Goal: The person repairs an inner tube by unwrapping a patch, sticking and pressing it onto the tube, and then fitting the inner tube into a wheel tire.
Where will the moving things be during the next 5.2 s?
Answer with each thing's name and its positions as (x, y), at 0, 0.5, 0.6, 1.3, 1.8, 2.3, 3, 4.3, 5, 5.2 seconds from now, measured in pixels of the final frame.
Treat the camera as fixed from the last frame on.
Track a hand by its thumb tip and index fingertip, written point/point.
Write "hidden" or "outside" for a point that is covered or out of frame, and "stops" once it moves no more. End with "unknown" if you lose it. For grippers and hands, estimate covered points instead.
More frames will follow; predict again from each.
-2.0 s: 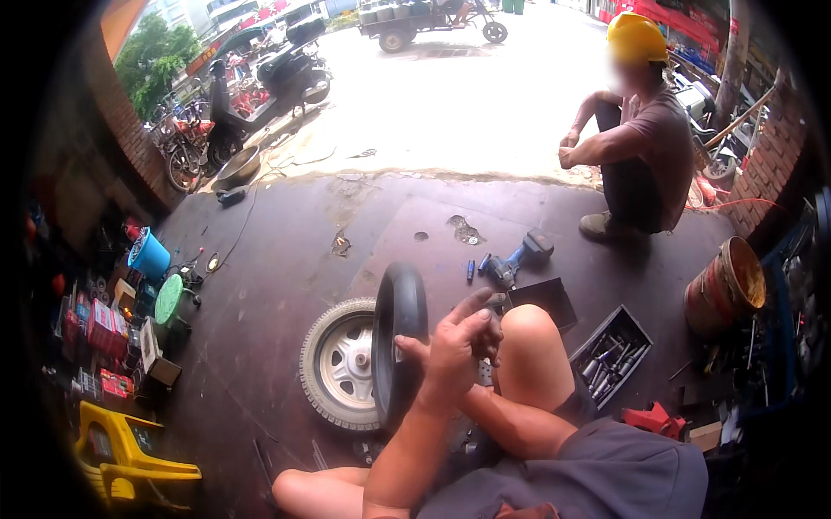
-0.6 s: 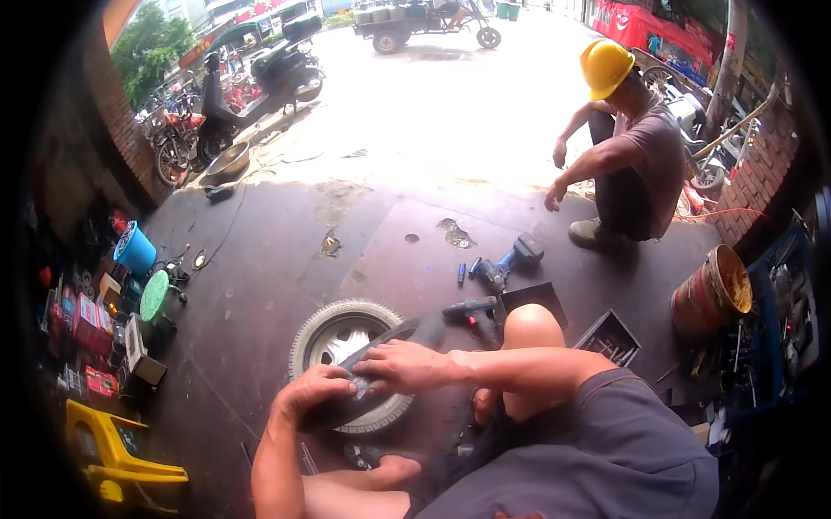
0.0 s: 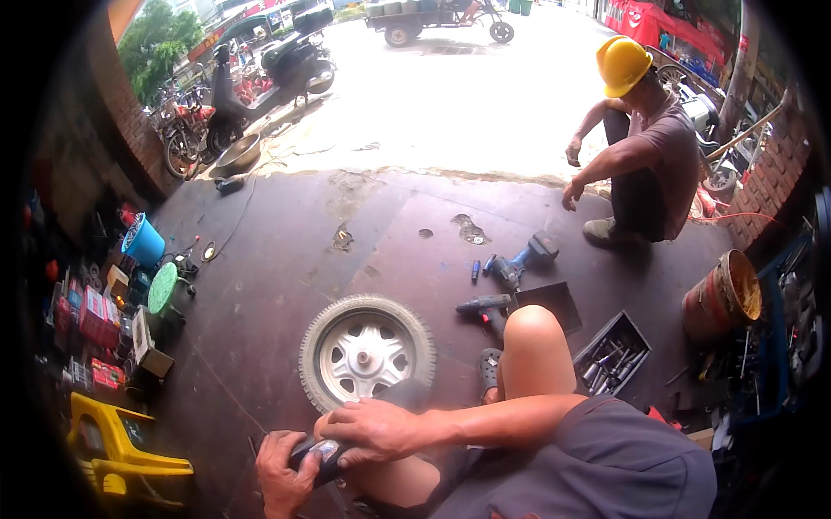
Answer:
black inner tube: (351, 435) (371, 462) (372, 461) (386, 448) (380, 458) (423, 442) (333, 458) (347, 408) (384, 370) (369, 372)
left hand: (322, 456)/(309, 439) (353, 478)/(337, 462) (354, 478)/(342, 464) (365, 464)/(359, 454) (365, 466)/(355, 452) (351, 486)/(346, 479) (301, 448)/(306, 449) (311, 393)/(309, 395) (372, 427)/(368, 422) (307, 434)/(303, 428)
right hand: (346, 461)/(330, 433) (364, 466)/(358, 452) (368, 467)/(362, 454) (377, 459)/(371, 449) (381, 460)/(369, 451) (369, 482)/(343, 463) (316, 438)/(317, 438) (362, 373)/(365, 341) (415, 369)/(421, 373) (400, 376)/(416, 364)

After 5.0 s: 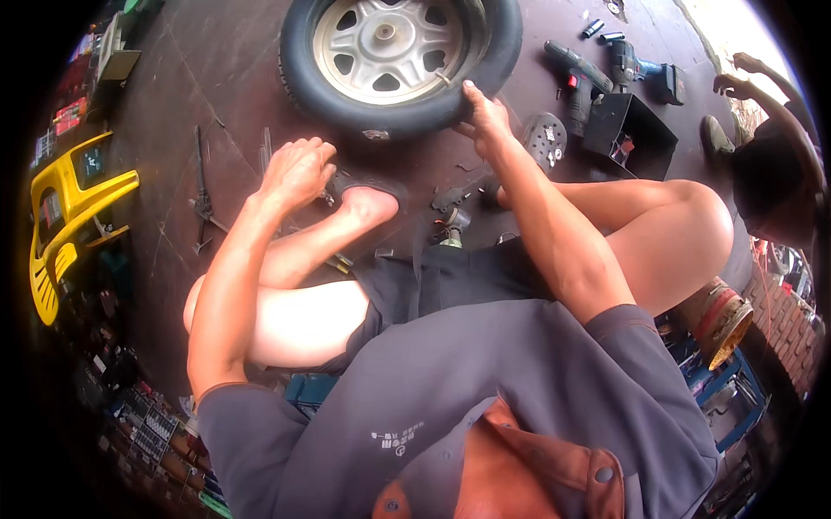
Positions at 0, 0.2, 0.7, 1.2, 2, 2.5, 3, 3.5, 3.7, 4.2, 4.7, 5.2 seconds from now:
black inner tube: (400, 52) (368, 46) (265, 82) (249, 140) (318, 23) (216, 46) (315, 4) outside outside outside hidden (347, 84)
wheel with tire and silver rim: (387, 36) (387, 36) (387, 36) (387, 36) (379, 42) (323, 26) outside (391, 22) stops
yellow-handled pliers: (340, 263) (340, 263) (264, 248) (271, 266) hidden hidden hidden (260, 116) hidden hidden hidden hidden
small metal valve core tool: hidden hidden hidden hidden hidden (282, 81) (341, 82) (377, 86) (388, 87) (164, 68) (82, 331) (337, 227)
left hand: (326, 166)/(323, 149) (198, 166)/(197, 151) (269, 250)/(271, 249) (274, 275)/(272, 276) (306, 104)/(313, 66) (223, 29)/outside (329, 60)/(338, 27) (322, 58)/(331, 26) (307, 38)/(306, 10) (141, 48)/(156, 47) unknown
right hand: (466, 78)/(467, 89) (428, 76)/(471, 69) (294, 163)/(279, 128) (276, 203)/(273, 174) (406, 63)/(380, 66) outside (426, 38)/(422, 41) (389, 77)/(387, 75) (371, 71)/(380, 71) (295, 65)/(275, 24) unknown

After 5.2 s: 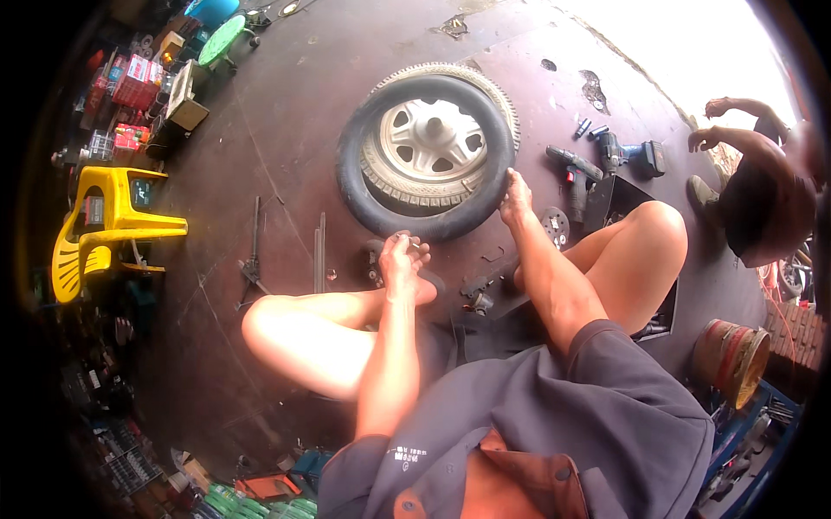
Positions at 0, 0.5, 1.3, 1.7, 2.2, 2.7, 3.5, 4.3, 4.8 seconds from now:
black inner tube: (426, 158) (422, 157) (459, 157) (463, 162) (463, 157) (495, 111) (481, 116) (496, 108) (497, 109)
small metal valve core tool: (413, 243) (413, 215) (443, 166) (463, 175) (466, 173) (481, 154) (476, 180) (482, 170) (485, 172)
left hand: (403, 231)/(407, 227) (406, 200)/(411, 197) (444, 161)/(447, 155) (463, 167)/(468, 164) (462, 166)/(466, 163) (491, 142)/(496, 139) (478, 173)/(487, 167) (503, 153)/(504, 156) (493, 148)/(498, 147)
right hand: (511, 165)/(503, 166) (484, 175)/(483, 182) (509, 174)/(502, 175) (512, 183)/(507, 183) (509, 181)/(504, 178) (547, 159)/(541, 144) (547, 174)/(544, 151) (569, 161)/(557, 138) (565, 160)/(554, 139)

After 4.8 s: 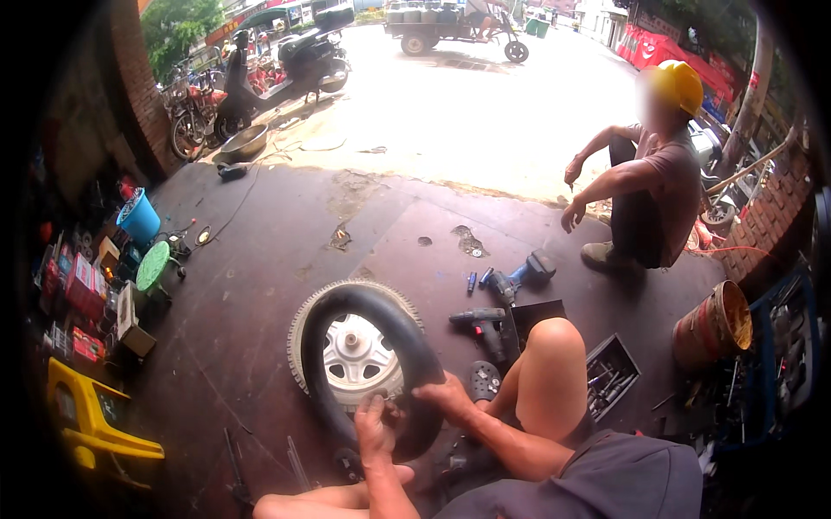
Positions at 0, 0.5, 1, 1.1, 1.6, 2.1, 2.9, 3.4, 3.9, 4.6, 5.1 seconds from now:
black inner tube: (371, 372) (369, 376) (368, 369) (371, 380) (379, 372) (376, 373) (392, 390) (394, 376) (385, 376) (389, 403) (367, 414)
small metal valve core tool: (384, 402) (378, 402) (378, 398) (381, 409) (387, 401) (381, 402) (404, 418) (399, 401) (389, 404) (394, 427) (364, 429)
left hand: (380, 392)/(384, 388) (375, 391)/(378, 390) (377, 395)/(381, 392) (377, 397)/(380, 394) (383, 393)/(385, 387) (379, 391)/(380, 386) (389, 400)/(390, 401) (385, 393)/(387, 389) (379, 393)/(380, 385) (379, 409)/(382, 402) (362, 417)/(363, 414)
right hand: (419, 386)/(413, 370) (415, 390)/(409, 376) (416, 390)/(412, 374) (416, 394)/(411, 378) (424, 384)/(420, 370) (420, 382)/(414, 371) (440, 400)/(432, 381) (438, 389)/(432, 371) (431, 385)/(422, 368) (427, 402)/(421, 384) (396, 416)/(391, 411)

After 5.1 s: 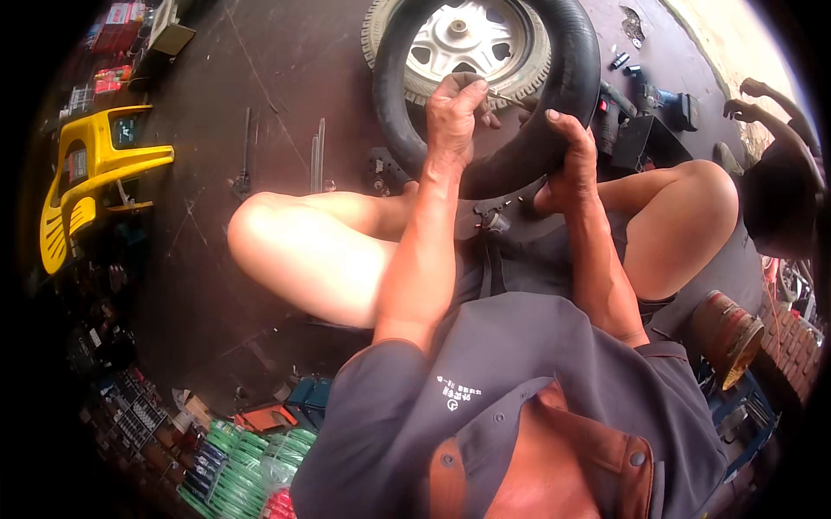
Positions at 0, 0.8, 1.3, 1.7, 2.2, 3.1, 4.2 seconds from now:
black inner tube: (486, 80) (483, 69) (481, 67) (477, 70) (445, 57) (427, 11) (432, 54)
small metal valve core tool: (488, 95) (478, 99) (469, 102) (420, 103) (341, 159) (340, 171) (340, 171)
left hand: (473, 82)/(476, 80) (471, 61)/(474, 64) (456, 63)/(464, 61) (400, 63)/(409, 57) (318, 113)/(324, 112) (392, 29)/(370, 44) (382, 42)/(349, 41)
right hand: (549, 109)/(532, 98) (550, 96)/(540, 82) (546, 96)/(535, 82) (546, 95)/(529, 88) (518, 76)/(527, 91) outside (480, 26)/(507, 8)

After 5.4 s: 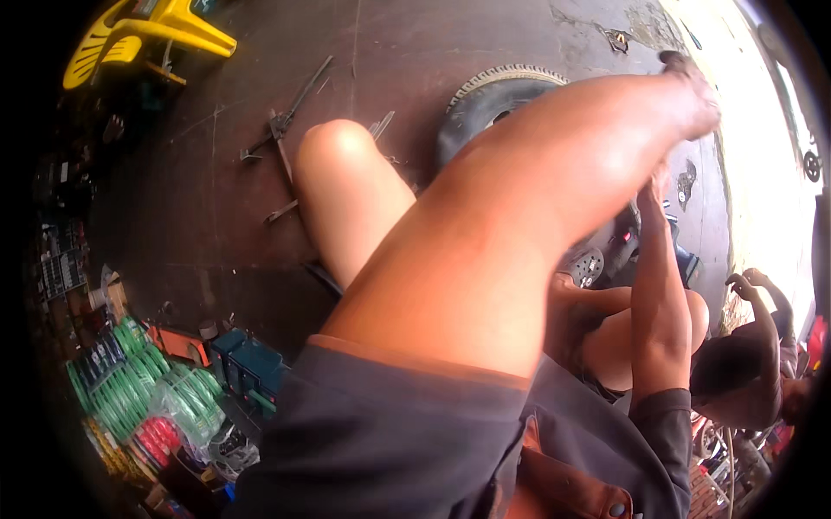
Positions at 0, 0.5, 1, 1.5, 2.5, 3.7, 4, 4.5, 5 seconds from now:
black inner tube: (480, 117) (480, 117) (627, 184) (578, 249) (538, 149) (541, 64) (560, 66) (559, 55) (555, 68)
left hand: (694, 164)/(689, 155) (716, 381)/(725, 343) (556, 101)/(539, 86) (566, 131)/(553, 110) (472, 145)/(462, 141) (548, 128)/(547, 121) (538, 120)/(535, 116) (550, 92)/(553, 87) (530, 95)/(530, 100)

